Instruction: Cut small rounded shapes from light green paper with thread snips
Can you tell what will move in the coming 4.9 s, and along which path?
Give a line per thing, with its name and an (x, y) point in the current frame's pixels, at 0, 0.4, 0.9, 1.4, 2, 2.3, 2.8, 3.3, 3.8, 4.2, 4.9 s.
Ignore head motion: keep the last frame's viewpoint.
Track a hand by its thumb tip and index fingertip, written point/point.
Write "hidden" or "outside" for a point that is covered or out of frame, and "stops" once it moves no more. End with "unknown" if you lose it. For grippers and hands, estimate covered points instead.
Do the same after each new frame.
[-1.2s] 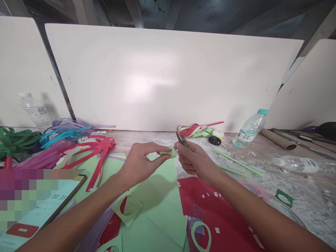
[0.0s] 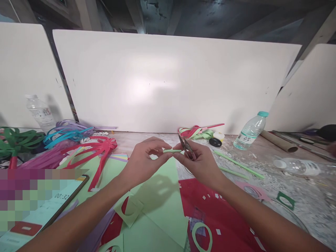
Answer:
thread snips: (187, 147) (184, 145) (181, 152) (183, 155) (186, 146) (190, 142) (191, 143) (180, 155) (182, 158) (182, 158) (179, 157)
small light green paper disc: (172, 151) (170, 147) (165, 149) (166, 153) (170, 148) (173, 147) (172, 151) (166, 139) (168, 141) stops
left hand: (173, 153)/(172, 150) (170, 148)/(168, 148) (165, 148)/(166, 150) (167, 151)/(168, 153) (168, 148)/(165, 150) (170, 151)/(169, 148) (172, 153)/(171, 156) (169, 145)/(172, 146) (168, 147)/(172, 145) (168, 147)/(171, 146) (165, 143)/(165, 146)
right hand: (174, 153)/(174, 153) (175, 149)/(174, 149) (180, 156)/(176, 150) (179, 155)/(175, 155) (177, 148)/(180, 158) (177, 147)/(184, 152) (180, 143)/(179, 151) (181, 145)/(175, 166) (179, 145)/(176, 168) (180, 144)/(175, 165) (179, 146)/(173, 164)

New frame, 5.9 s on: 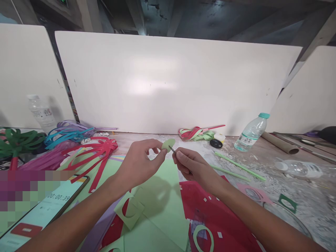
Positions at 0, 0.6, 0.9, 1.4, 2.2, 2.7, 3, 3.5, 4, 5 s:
thread snips: (177, 155) (180, 160) (183, 160) (185, 163) (183, 163) (178, 161) (184, 145) (203, 142) (185, 144) (180, 155)
small light green paper disc: (169, 145) (167, 142) (168, 140) (168, 142) (166, 146) (172, 143) (178, 148) (184, 152) (180, 156) (170, 165)
left hand: (166, 150)/(167, 155) (167, 147)/(168, 153) (167, 146)/(170, 151) (164, 149)/(168, 151) (163, 150)/(167, 146) (166, 150)/(166, 149) (162, 148)/(162, 149) (162, 162)/(164, 164) (164, 169)/(167, 172) (171, 166)/(167, 175)
right hand: (176, 151)/(181, 165) (179, 150)/(175, 165) (181, 147)/(175, 165) (180, 151)/(179, 163) (180, 149)/(176, 164) (178, 150)/(171, 166) (186, 142)/(178, 152) (196, 145)/(195, 144) (187, 152)/(182, 150) (172, 158)/(176, 164)

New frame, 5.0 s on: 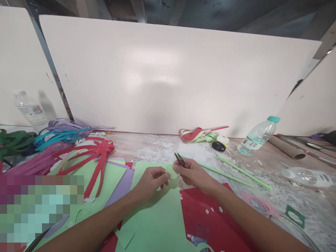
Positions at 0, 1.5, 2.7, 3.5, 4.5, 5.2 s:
thread snips: (182, 162) (179, 165) (177, 177) (179, 178) (179, 179) (179, 181)
left hand: (171, 173)/(167, 183) (172, 174)/(171, 179) (165, 165)/(162, 174) stops
right hand: (173, 165)/(177, 171) (171, 168)/(173, 173) (177, 167)/(175, 184) (176, 168)/(179, 180) (175, 170)/(176, 180) (175, 170)/(174, 181)

